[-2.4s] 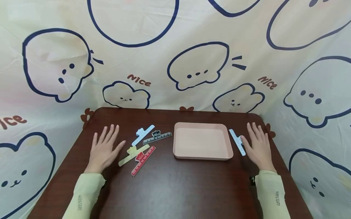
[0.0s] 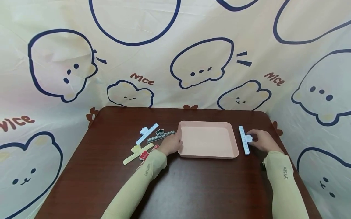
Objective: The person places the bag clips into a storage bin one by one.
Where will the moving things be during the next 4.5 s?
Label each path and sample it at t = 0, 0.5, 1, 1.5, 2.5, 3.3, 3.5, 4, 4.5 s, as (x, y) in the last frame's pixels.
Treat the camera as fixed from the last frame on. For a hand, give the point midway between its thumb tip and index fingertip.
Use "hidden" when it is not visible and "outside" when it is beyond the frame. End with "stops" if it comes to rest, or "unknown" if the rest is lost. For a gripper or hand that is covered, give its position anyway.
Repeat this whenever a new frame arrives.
light blue bag clip: (245, 140) (242, 133) (233, 133) (220, 133) (200, 134) (192, 137) (190, 138) (188, 138) (185, 139)
right hand: (245, 139) (242, 134) (233, 134) (221, 135) (200, 135) (192, 138) (191, 139) (187, 140) (185, 141)

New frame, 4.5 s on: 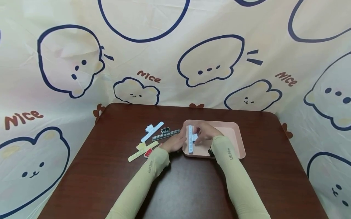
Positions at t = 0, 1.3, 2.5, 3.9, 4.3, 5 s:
left hand: (182, 130) (181, 129) (182, 129) (182, 129) (182, 129) (173, 127)
right hand: (191, 140) (187, 140) (201, 131) (234, 133) (234, 136) (235, 136)

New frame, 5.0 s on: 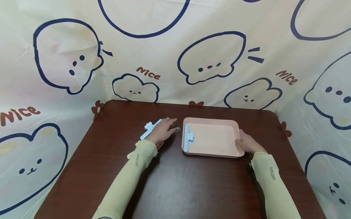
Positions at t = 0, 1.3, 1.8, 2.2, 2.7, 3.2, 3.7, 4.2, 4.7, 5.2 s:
black piano-pattern clip: (177, 130) (170, 124) (175, 121) (183, 120) (191, 122) (197, 128) (202, 128) (205, 130) (210, 131) (214, 133)
pink plastic tray: (212, 137) (212, 137) (212, 138) (209, 138) (205, 139) stops
left hand: (172, 124) (161, 122) (166, 118) (170, 118) (178, 120) (184, 126) (190, 128) (194, 131) (198, 132) (203, 134)
right hand: (234, 135) (234, 135) (234, 136) (231, 135) (228, 135) (225, 135) (225, 135) stops

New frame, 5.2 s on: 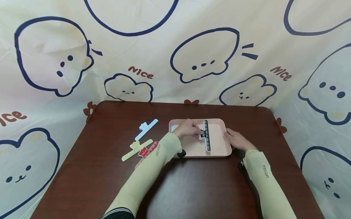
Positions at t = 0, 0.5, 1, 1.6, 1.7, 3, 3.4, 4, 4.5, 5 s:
black piano-pattern clip: (207, 135) (210, 139) (212, 139) (215, 140) (215, 140) (220, 140) stops
left hand: (198, 133) (201, 136) (203, 137) (206, 137) (207, 137) (210, 138) (210, 137) (205, 131) (181, 118) (151, 121)

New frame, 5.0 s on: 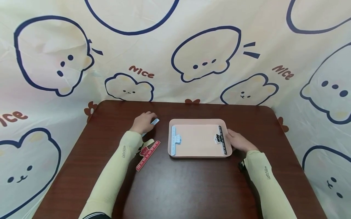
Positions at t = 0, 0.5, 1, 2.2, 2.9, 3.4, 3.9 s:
light blue bag clip: (152, 124) (147, 129) (147, 127) (168, 123) (183, 129) (191, 130) (197, 133)
left hand: (152, 120) (144, 127) (142, 125) (160, 124) (176, 128) (184, 131) (189, 134)

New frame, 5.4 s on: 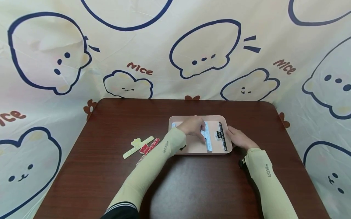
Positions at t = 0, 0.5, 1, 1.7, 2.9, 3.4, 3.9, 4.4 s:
left hand: (201, 137) (203, 137) (205, 137) (206, 138) (206, 135) (197, 127) (170, 130) (145, 142)

